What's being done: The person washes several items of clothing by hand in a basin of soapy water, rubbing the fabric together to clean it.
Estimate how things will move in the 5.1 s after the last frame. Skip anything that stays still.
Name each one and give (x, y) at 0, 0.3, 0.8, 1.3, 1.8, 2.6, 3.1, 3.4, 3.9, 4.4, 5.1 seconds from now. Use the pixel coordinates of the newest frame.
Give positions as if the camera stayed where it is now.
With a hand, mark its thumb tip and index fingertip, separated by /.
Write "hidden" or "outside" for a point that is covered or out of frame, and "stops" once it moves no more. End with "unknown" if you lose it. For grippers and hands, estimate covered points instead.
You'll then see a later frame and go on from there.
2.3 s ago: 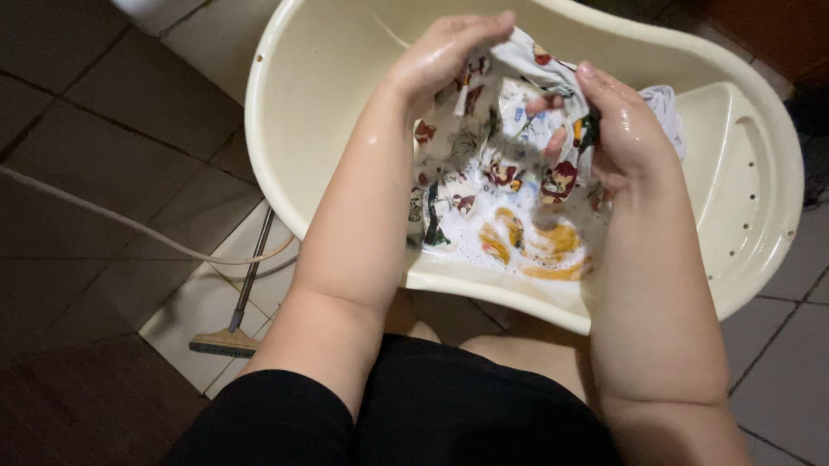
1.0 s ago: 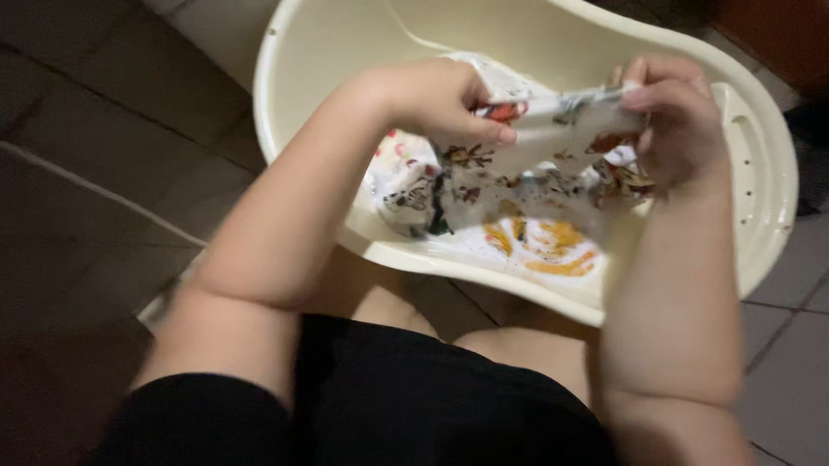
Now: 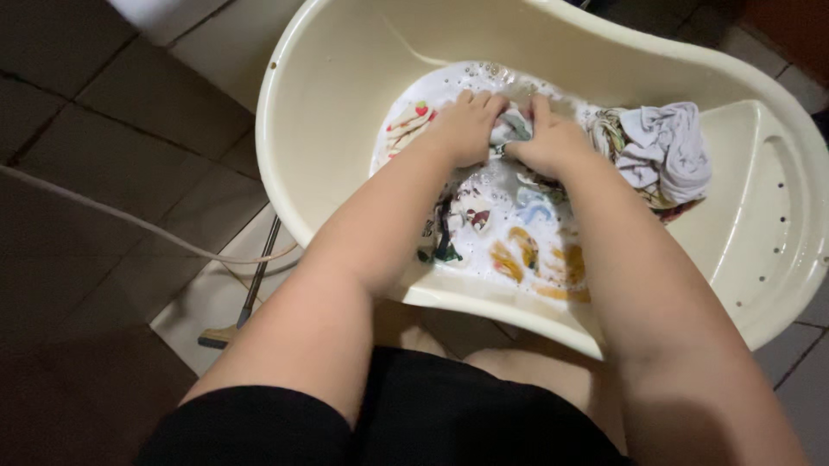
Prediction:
white animal-print garment: (510, 132) (506, 140) (544, 118) (583, 104) (602, 125) (573, 105) (515, 126) (536, 111) (723, 122) (742, 145) (742, 145)
cream strawberry-print garment: (408, 126) (408, 126) (408, 126) (408, 126) (408, 126) (408, 126) (408, 126) (408, 126) (405, 126) (464, 158) (515, 120)
left hand: (483, 155)/(505, 108) (468, 144)/(490, 114) (538, 86)/(520, 46) (498, 74)/(488, 56) (560, 158)/(568, 124) (596, 125)/(609, 57) (519, 67)/(539, 107) (483, 37)/(539, 46) (499, 85)/(492, 88) (479, 125)/(472, 111) (504, 47)/(511, 56)
right hand: (508, 153)/(532, 105) (512, 173)/(525, 123) (610, 71)/(602, 43) (567, 108)/(574, 95) (630, 55)/(626, 52) (509, 154)/(504, 121) (487, 172)/(488, 132) (519, 153)/(565, 85) (686, 127)/(796, 57) (635, 111)/(678, 68) (581, 116)/(627, 71)

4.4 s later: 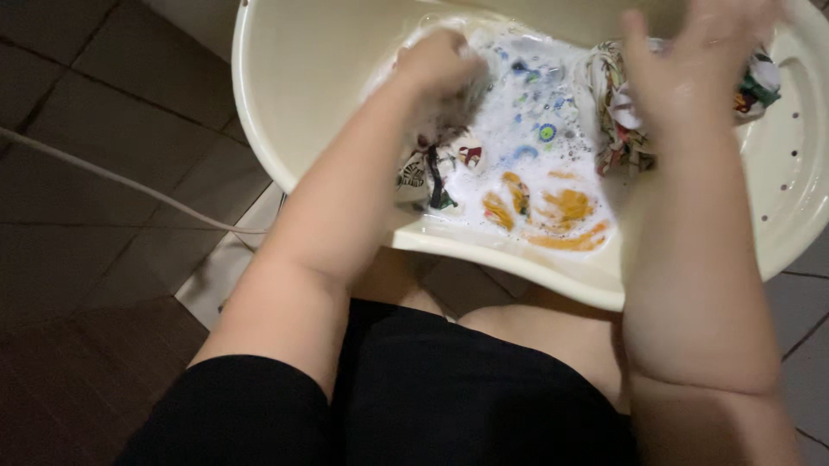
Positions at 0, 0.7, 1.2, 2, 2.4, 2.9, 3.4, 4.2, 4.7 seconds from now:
cream strawberry-print garment: (447, 104) (480, 53) (547, 56) (543, 67) (516, 125) (509, 86) (522, 35) (490, 64) (470, 62)
left hand: (470, 67)/(464, 51) outside (521, 112)/(527, 71) (561, 34)/(544, 30) (564, 41)/(555, 52) outside outside outside outside
right hand: (632, 39)/outside (567, 48)/outside outside/(603, 8) (572, 8)/(525, 15) (559, 37)/(529, 36) (548, 24)/(511, 31) (625, 9)/(676, 6) (568, 36)/(600, 47) (553, 62)/(565, 12)

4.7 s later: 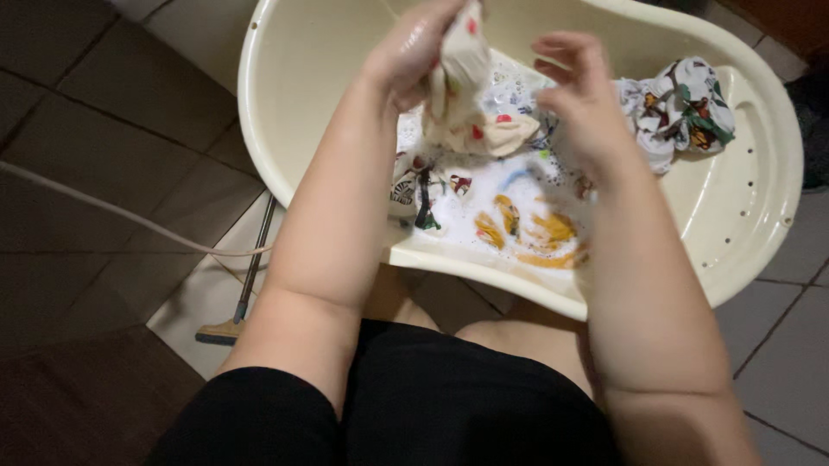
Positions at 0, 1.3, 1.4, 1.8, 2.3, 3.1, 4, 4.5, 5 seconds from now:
cream strawberry-print garment: (469, 97) (613, 76) (603, 62) (520, 115) (537, 101) (525, 87) (515, 158) (463, 119) (563, 85)
left hand: outside/(474, 24) (501, 125)/(487, 131) (494, 93)/(495, 101) (526, 82)/(526, 84) (506, 92)/(508, 87) (503, 45)/(506, 31) (561, 78)/(551, 85) (559, 106)/(556, 91) (584, 111)/(577, 112)
right hand: (543, 99)/(554, 57) (763, 14)/(698, 27) (782, 15)/(723, 2) (561, 91)/(586, 63) (610, 41)/(611, 46) (593, 82)/(607, 41) (548, 78)/(511, 84) (556, 75)/(538, 78) (579, 50)/(558, 86)

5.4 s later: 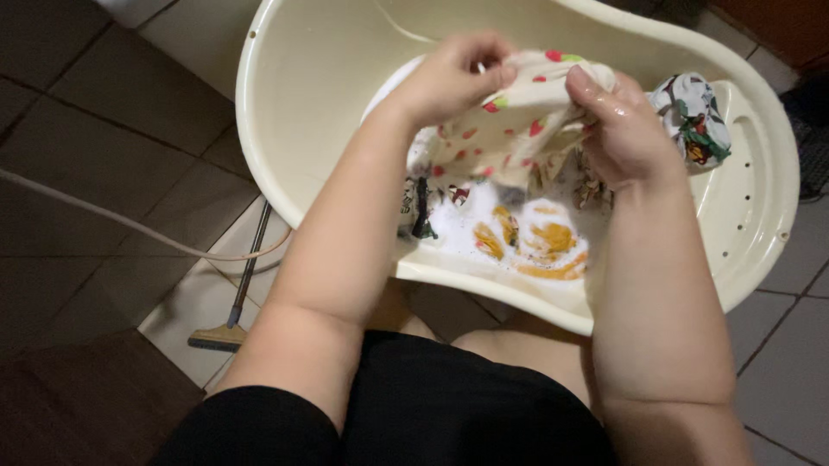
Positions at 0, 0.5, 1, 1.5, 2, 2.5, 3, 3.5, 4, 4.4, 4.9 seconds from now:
cream strawberry-print garment: (521, 119) (552, 104) (506, 156) (545, 87) (512, 167) (585, 73) (564, 81) (525, 139) (530, 127) (587, 84) (592, 81)
left hand: (517, 74)/(510, 72) (488, 63)/(495, 66) (541, 83)/(538, 90) (578, 111)/(571, 113) (562, 51)/(543, 71) (529, 21)/(534, 10) (584, 102)/(574, 97) (565, 63)/(559, 63) (541, 28)/(530, 49) (558, 89)/(561, 95) (551, 17)/(559, 25)
right hand: (570, 80)/(547, 73) (629, 39)/(612, 16) (552, 77)/(510, 82) (569, 72)/(545, 95) (517, 133)/(501, 129) (653, 19)/outside (578, 58)/(548, 66) (553, 72)/(524, 73) (568, 57)/(528, 67) (630, 38)/(607, 25) (669, 26)/(614, 21)

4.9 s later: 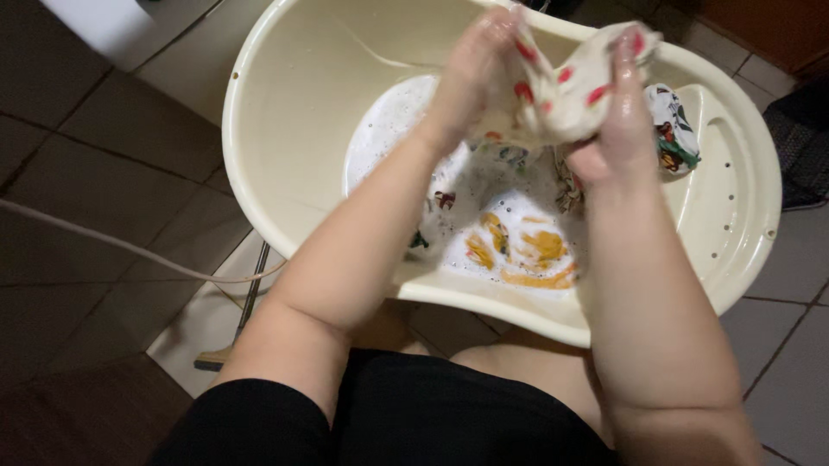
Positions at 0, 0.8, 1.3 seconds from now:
cream strawberry-print garment: (563, 93) (461, 157) (482, 82)
left hand: (516, 37)/(527, 43) (559, 114)/(551, 116) (464, 9)/(483, 24)
right hand: (631, 38)/(583, 37) (551, 78)/(533, 94) (538, 79)/(521, 102)

